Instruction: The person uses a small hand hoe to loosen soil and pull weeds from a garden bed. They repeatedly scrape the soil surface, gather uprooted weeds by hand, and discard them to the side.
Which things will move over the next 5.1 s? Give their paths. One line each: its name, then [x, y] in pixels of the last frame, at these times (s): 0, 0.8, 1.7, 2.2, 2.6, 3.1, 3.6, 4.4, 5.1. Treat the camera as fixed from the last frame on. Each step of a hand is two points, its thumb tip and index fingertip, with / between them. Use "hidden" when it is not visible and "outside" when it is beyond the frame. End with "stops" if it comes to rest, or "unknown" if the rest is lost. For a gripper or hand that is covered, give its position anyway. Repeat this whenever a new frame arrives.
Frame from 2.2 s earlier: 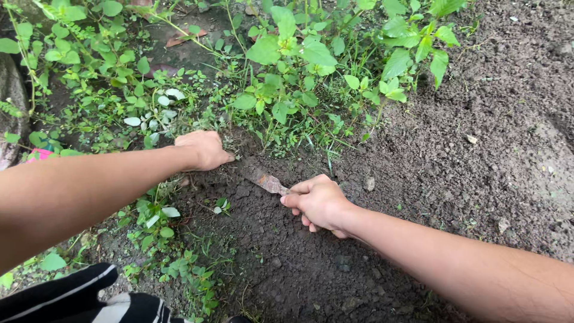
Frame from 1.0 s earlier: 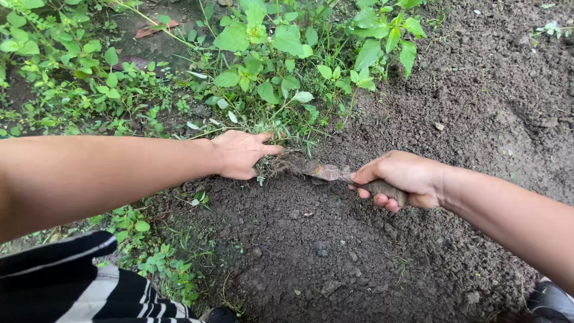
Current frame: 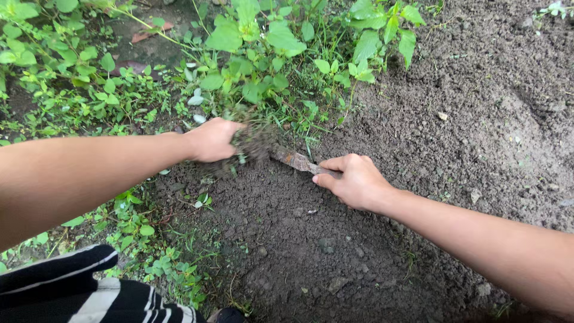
rusty flat-bladed hand hoe: [307, 165] [294, 176] [280, 172] [282, 170] [259, 176] [245, 170] [255, 152] [242, 227] [243, 188]
weed clump with silvery leaves: [233, 135] [211, 126] [180, 135] [148, 137] [180, 129] [176, 120] [117, 140] [152, 188] [133, 181]
left hand: [226, 149]/[242, 125] [215, 162]/[233, 130] [186, 139]/[165, 140] [158, 150]/[157, 127] [199, 151]/[205, 124] [193, 145]/[201, 125] [101, 165]/[107, 144] [160, 228]/[165, 219] [124, 209]/[108, 209]
right hand: [318, 180]/[322, 171] [303, 182]/[303, 190] [292, 184]/[289, 172] [302, 173]/[297, 183] [270, 178]/[270, 186] [250, 174]/[253, 186] [274, 155]/[272, 161] [251, 230]/[255, 238] [258, 186]/[262, 196]

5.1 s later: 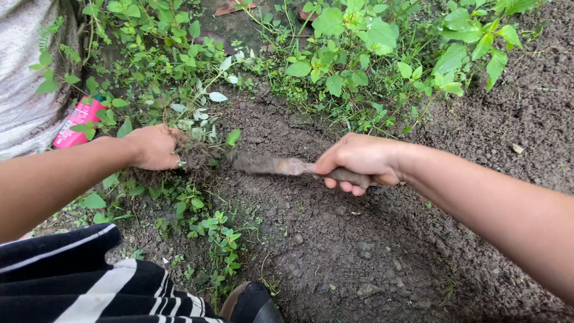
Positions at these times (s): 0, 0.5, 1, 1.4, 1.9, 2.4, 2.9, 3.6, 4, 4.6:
rusty flat-bladed hand hoe: [301, 168] [297, 194] [295, 185] [287, 202] [278, 197] [274, 136] [351, 146] [359, 169] [411, 164] outside
weed clump with silvery leaves: [190, 139] [204, 154] [207, 162] [207, 161] [204, 161] [179, 119] [215, 133] [221, 141] [257, 133] [543, 142]
left hand: [179, 162]/[164, 159] [201, 190]/[215, 175] [195, 193]/[206, 177] [197, 195]/[201, 176] [193, 183]/[184, 173] [190, 125]/[186, 108] [241, 126]/[230, 105] [254, 171]/[266, 124] [291, 120]/[288, 100] outside/[557, 73]
right hand: [317, 169]/[318, 179] [310, 195]/[311, 205] [311, 189]/[306, 193] [299, 209]/[300, 215] [288, 204]/[289, 211] [286, 144]/[292, 157] [363, 159]/[366, 147] [369, 184]/[370, 179] [429, 176]/[426, 181] outside

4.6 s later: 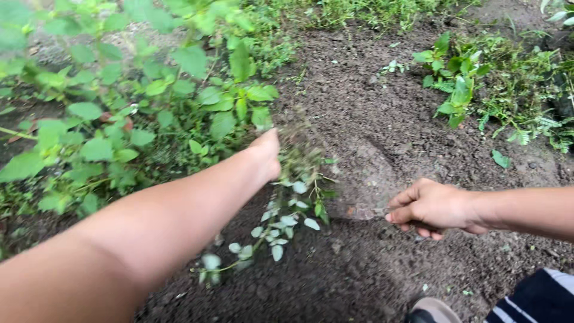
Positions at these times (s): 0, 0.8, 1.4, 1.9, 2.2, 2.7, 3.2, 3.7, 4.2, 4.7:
rusty flat-bladed hand hoe: [378, 213] [348, 186] [250, 235] [275, 240] [266, 244] [239, 245] [248, 237] [232, 245] [230, 243] [219, 242]
weed clump with silvery leaves: [291, 184] [427, 148] stops
bunch of green leafy weeds: hidden hidden [164, 200] [184, 197] [175, 181] [148, 186] [143, 199] [149, 195] [131, 234] [110, 248]
left hand: [304, 98]/[307, 111] [304, 116]/[298, 125] [141, 241]/[144, 242] [208, 235]/[220, 212] [198, 215]/[198, 200] [185, 206]/[194, 190] [172, 191]/[171, 193] [185, 210]/[189, 190] [176, 213]/[171, 212] [156, 217]/[150, 215]
right hand: [387, 218]/[388, 223] [363, 191]/[362, 198] [266, 238]/[268, 245] [286, 243]/[296, 255] [278, 247]/[281, 257] [247, 255]/[247, 264] [259, 241]/[261, 251] [239, 248]/[242, 259] [232, 254]/[236, 258] [231, 257]/[238, 248]

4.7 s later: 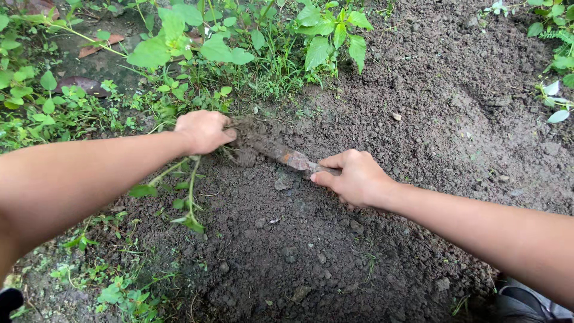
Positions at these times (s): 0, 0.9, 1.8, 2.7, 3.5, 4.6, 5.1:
rusty flat-bladed hand hoe: [304, 164] [277, 151] [281, 159] [265, 162] [263, 156] [271, 154] [257, 163]
bunch of green leafy weeds: [193, 157] [185, 114] [171, 125] [163, 122] [168, 124] [170, 135] [162, 132]
left hand: [235, 136]/[226, 134] [232, 125]/[231, 109] [211, 146]/[204, 142] [216, 135]/[211, 128] [216, 125]/[201, 127] [194, 134]/[200, 114] [194, 134]/[188, 125]
right hand: [317, 179]/[320, 173] [284, 157]/[285, 168] [290, 172]/[299, 171] [272, 165]/[276, 178] [264, 165]/[269, 172] [279, 157]/[283, 168] [263, 168]/[269, 177]

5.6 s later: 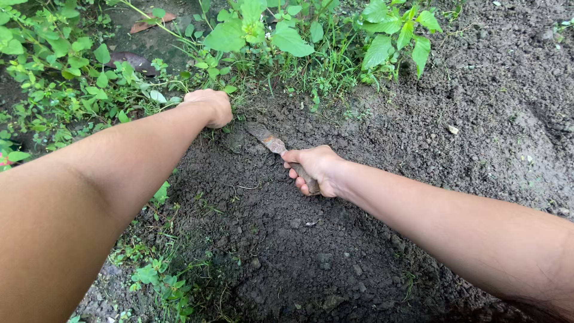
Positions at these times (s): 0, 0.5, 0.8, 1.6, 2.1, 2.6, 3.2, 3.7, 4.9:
rusty flat-bladed hand hoe: [281, 150] [293, 149] [326, 148] [285, 171] [313, 158] [285, 138] [293, 141] [269, 139] [255, 125]
bunch of green leafy weeds: [184, 112] [169, 130] [154, 120] [187, 124] [217, 116] [209, 105] [184, 125] [197, 105] [166, 119]
left hand: [221, 114]/[218, 110] [223, 122]/[205, 113] [200, 103]/[170, 86] [217, 135]/[210, 131] [239, 131]/[251, 107] [238, 111]/[235, 87] [218, 111]/[197, 95] [227, 112]/[239, 86] [198, 89]/[181, 85]
right hand: [284, 155]/[289, 167] [300, 165]/[302, 165] [335, 163]/[341, 170] [292, 181]/[293, 188] [324, 165]/[326, 178] [287, 143]/[291, 153] [307, 156]/[311, 146] [276, 142]/[280, 154] [263, 134]/[269, 135]

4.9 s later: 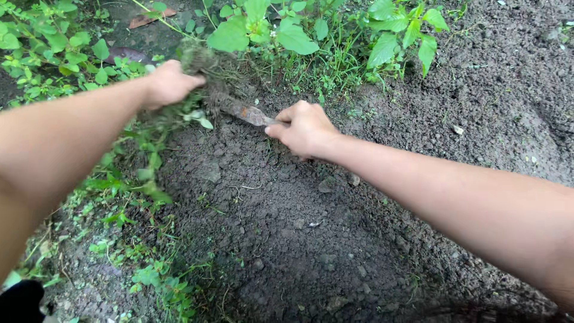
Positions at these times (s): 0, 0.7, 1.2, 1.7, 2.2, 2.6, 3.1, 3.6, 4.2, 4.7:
rusty flat-bladed hand hoe: [262, 119] [276, 147] [258, 146] [275, 137] [323, 147] [348, 144] [353, 147] [346, 147] [325, 142] [316, 132]
bunch of green leafy weeds: [170, 112] [175, 103] [185, 101] [154, 138] [187, 134] [270, 107] [252, 54] [235, 74] [245, 86] [244, 87]
left hand: [203, 82]/[185, 78] [228, 117]/[215, 91] [225, 116]/[216, 83] [196, 117]/[183, 92] [234, 134]/[243, 107] [275, 130]/[290, 108] [266, 81]/[264, 68] [271, 86]/[268, 85] [296, 106]/[284, 87] [284, 94]/[279, 90]
right hand: [270, 129]/[276, 129] [286, 149]/[288, 161] [264, 149]/[268, 161] [289, 149]/[292, 144] [331, 154]/[335, 162] [359, 150]/[359, 158] [362, 155]/[362, 165] [354, 154]/[355, 166] [328, 150]/[328, 159] [318, 138]/[320, 149]

